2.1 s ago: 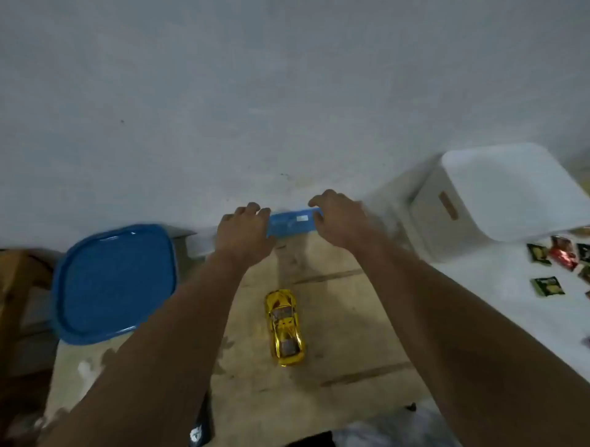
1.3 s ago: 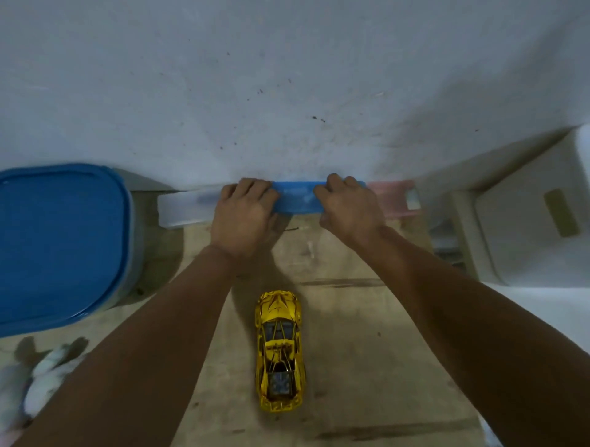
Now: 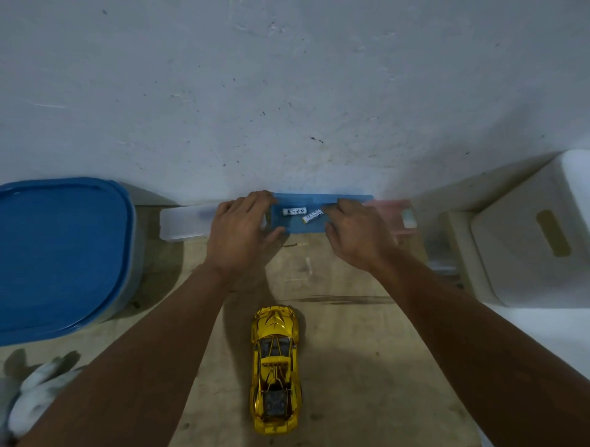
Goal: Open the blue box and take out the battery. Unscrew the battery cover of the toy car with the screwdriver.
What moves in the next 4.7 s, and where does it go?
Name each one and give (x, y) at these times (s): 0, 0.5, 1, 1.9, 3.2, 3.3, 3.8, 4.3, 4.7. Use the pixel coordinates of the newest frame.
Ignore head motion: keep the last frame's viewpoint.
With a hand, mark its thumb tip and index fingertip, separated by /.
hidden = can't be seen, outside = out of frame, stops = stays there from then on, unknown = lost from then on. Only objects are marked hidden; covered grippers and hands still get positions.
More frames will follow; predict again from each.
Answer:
white and blue battery: (294, 211) (294, 211) (298, 213) (306, 217) (328, 244) (327, 238) stops
white and blue battery: (313, 216) (292, 222) (295, 221) (296, 221) (330, 282) stops
left hand: (280, 229)/(270, 203) (282, 229)/(271, 201) (281, 230)/(269, 201) (281, 231)/(270, 203) (274, 238)/(278, 220) (274, 240)/(277, 220) (216, 238)/(211, 209) (182, 247)/(175, 220) (188, 239)/(179, 217)
right hand: (331, 223)/(328, 208) (292, 232)/(295, 208) (292, 226)/(302, 219) (291, 215)/(307, 223) (328, 245)/(332, 226) (328, 243)/(332, 225) (295, 221)/(298, 212) (228, 239)/(226, 219) (225, 233)/(222, 217)

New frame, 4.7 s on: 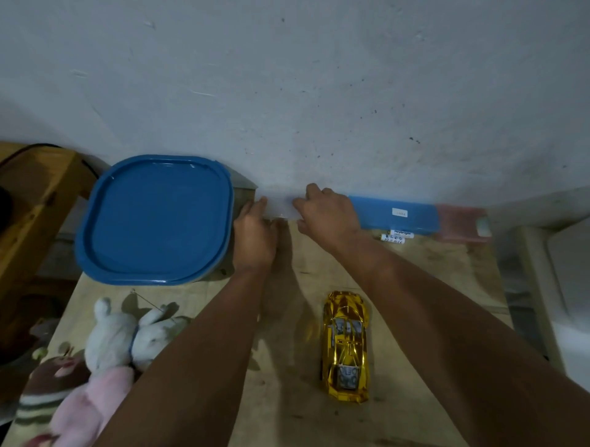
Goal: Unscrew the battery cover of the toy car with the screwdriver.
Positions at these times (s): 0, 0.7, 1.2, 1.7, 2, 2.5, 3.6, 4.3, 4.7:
clear plastic box: (289, 206) (287, 205) (294, 204) (293, 202) (295, 202) (298, 204) (305, 204) stops
black-handled screwdriver: hidden hidden (297, 200) (296, 212) (297, 212) (308, 198) (317, 210) (395, 304) (398, 312)
left hand: (271, 221)/(265, 200) (269, 213)/(258, 193) (280, 216)/(267, 203) (279, 215)/(262, 198) (279, 215)/(261, 196) (283, 213)/(257, 194) (276, 221)/(262, 191) (385, 340)/(338, 295) (379, 342)/(342, 288)
right hand: (305, 219)/(303, 204) (311, 224)/(313, 210) (314, 200)/(320, 206) (303, 211)/(307, 208) (304, 212)/(301, 206) (316, 208)/(311, 185) (325, 220)/(320, 206) (402, 311)/(400, 306) (400, 318)/(406, 303)

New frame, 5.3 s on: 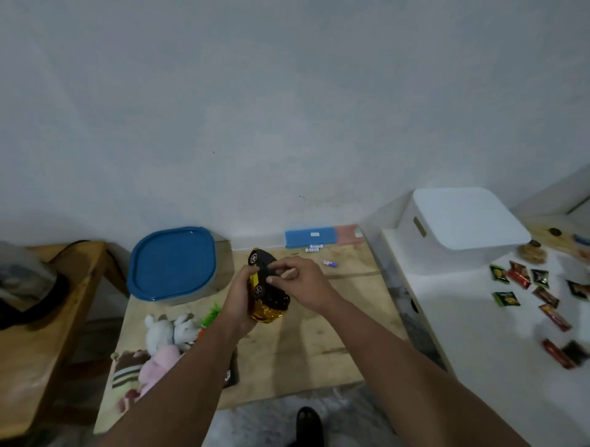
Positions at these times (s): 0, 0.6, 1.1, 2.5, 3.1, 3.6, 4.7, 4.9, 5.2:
gold toy car: (266, 287) (250, 308) (268, 303) (318, 281) (302, 284) (285, 295) (268, 245) stops
black-handled screwdriver: hidden hidden (327, 289) (327, 289) (327, 289) (317, 286) (298, 235) stops
black battery cover: hidden hidden hidden (324, 280) (304, 279) (286, 289) (270, 245) stops
left hand: (260, 271)/(279, 273) (245, 280)/(263, 283) (265, 276)/(281, 278) (315, 261)/(318, 252) (291, 274)/(292, 269) (272, 279)/(284, 276) (261, 233)/(270, 231) stops
right hand: (269, 280)/(269, 267) (252, 311)/(257, 285) (272, 303)/(279, 281) (322, 263)/(321, 259) (324, 250)/(320, 249) (326, 287)/(325, 284) (300, 238)/(290, 234) stops

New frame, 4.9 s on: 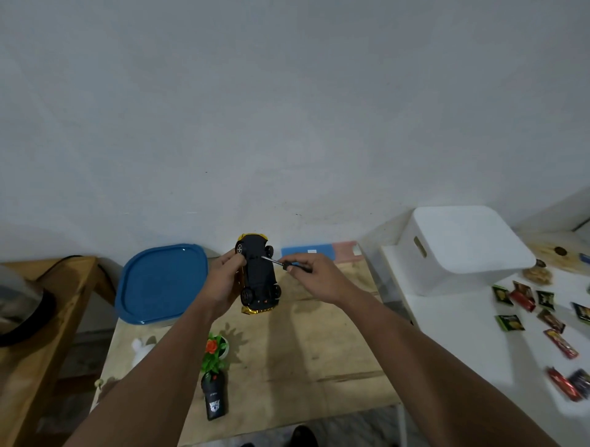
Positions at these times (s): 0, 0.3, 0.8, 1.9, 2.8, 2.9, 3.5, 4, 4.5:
gold toy car: (257, 273) (256, 274) (255, 276) (262, 285) (268, 285) stops
black battery cover: (259, 273) (259, 275) (259, 277) (265, 286) stops
left hand: (248, 263)/(261, 259) (250, 262)/(262, 257) (251, 266)/(261, 251) (254, 275)/(268, 265) stops
right hand: (289, 267)/(278, 264) (289, 268)/(279, 264) (291, 270)/(281, 263) (293, 275)/(306, 278) (292, 267)/(307, 272) (293, 261)/(309, 269) (285, 259)/(302, 261) (281, 259)/(302, 260) (281, 267)/(296, 261)

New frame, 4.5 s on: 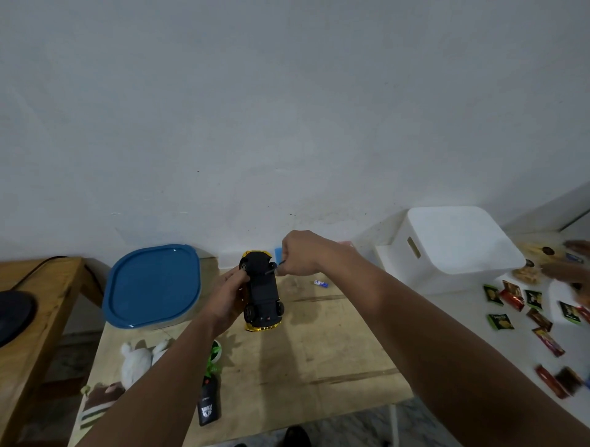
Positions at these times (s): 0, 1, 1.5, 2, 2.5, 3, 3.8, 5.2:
gold toy car: (261, 290) (268, 292) (268, 294) (270, 294) (272, 294) (275, 291) (277, 289) (271, 304)
black-handled screwdriver: (276, 269) (282, 272) (283, 273) (289, 272) (289, 273) (288, 272) (298, 258) (320, 325)
black battery cover: (264, 289) (269, 292) (269, 293) (271, 293) (274, 293) (277, 290) (279, 286) (274, 302)
left hand: (252, 274)/(264, 270) (257, 276)/(269, 274) (259, 280)/(271, 275) (259, 280)/(271, 276) (263, 279)/(275, 275) (266, 276)/(280, 271) (270, 271)/(279, 274) (261, 292)/(274, 289)
right hand: (275, 270)/(291, 264) (287, 268)/(302, 266) (287, 269)/(304, 272) (292, 279)/(303, 271) (295, 274)/(307, 273) (293, 268)/(308, 273) (301, 262)/(306, 262) (280, 285)/(278, 280)

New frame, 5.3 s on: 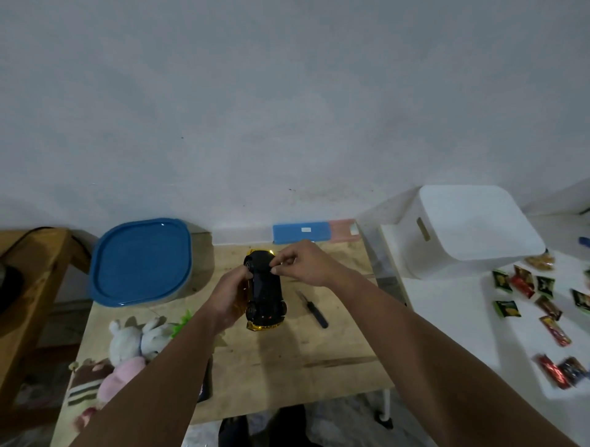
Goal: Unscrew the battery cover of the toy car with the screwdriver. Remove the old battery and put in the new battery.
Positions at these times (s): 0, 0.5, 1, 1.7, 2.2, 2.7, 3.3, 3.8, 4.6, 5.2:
gold toy car: (264, 289) (263, 296) (267, 290) (249, 298) (253, 295) (256, 294) (257, 286) (262, 274) (263, 288) (250, 286)
black battery cover: (266, 288) (266, 293) (270, 282) (292, 308) (287, 311) stops
blue and white battery: hidden hidden hidden (248, 290) (252, 287) (255, 287) (256, 275) (261, 265) (268, 281) (313, 278)
left hand: (253, 276)/(268, 273) (255, 280)/(270, 279) (256, 270)/(267, 268) (240, 284)/(247, 279) (244, 280)/(250, 276) (246, 280)/(253, 276) (247, 267)/(257, 267) (254, 258)/(258, 250) (259, 271)/(263, 259) (242, 268)/(243, 259)
right hand: (273, 270)/(271, 266) (273, 276)/(271, 277) (279, 264)/(277, 267) (304, 294)/(301, 301) (296, 299)/(293, 301) (296, 298)/(293, 301) (289, 264)/(286, 267) (272, 263)/(270, 265) (267, 272)/(276, 277) (310, 270)/(302, 260)

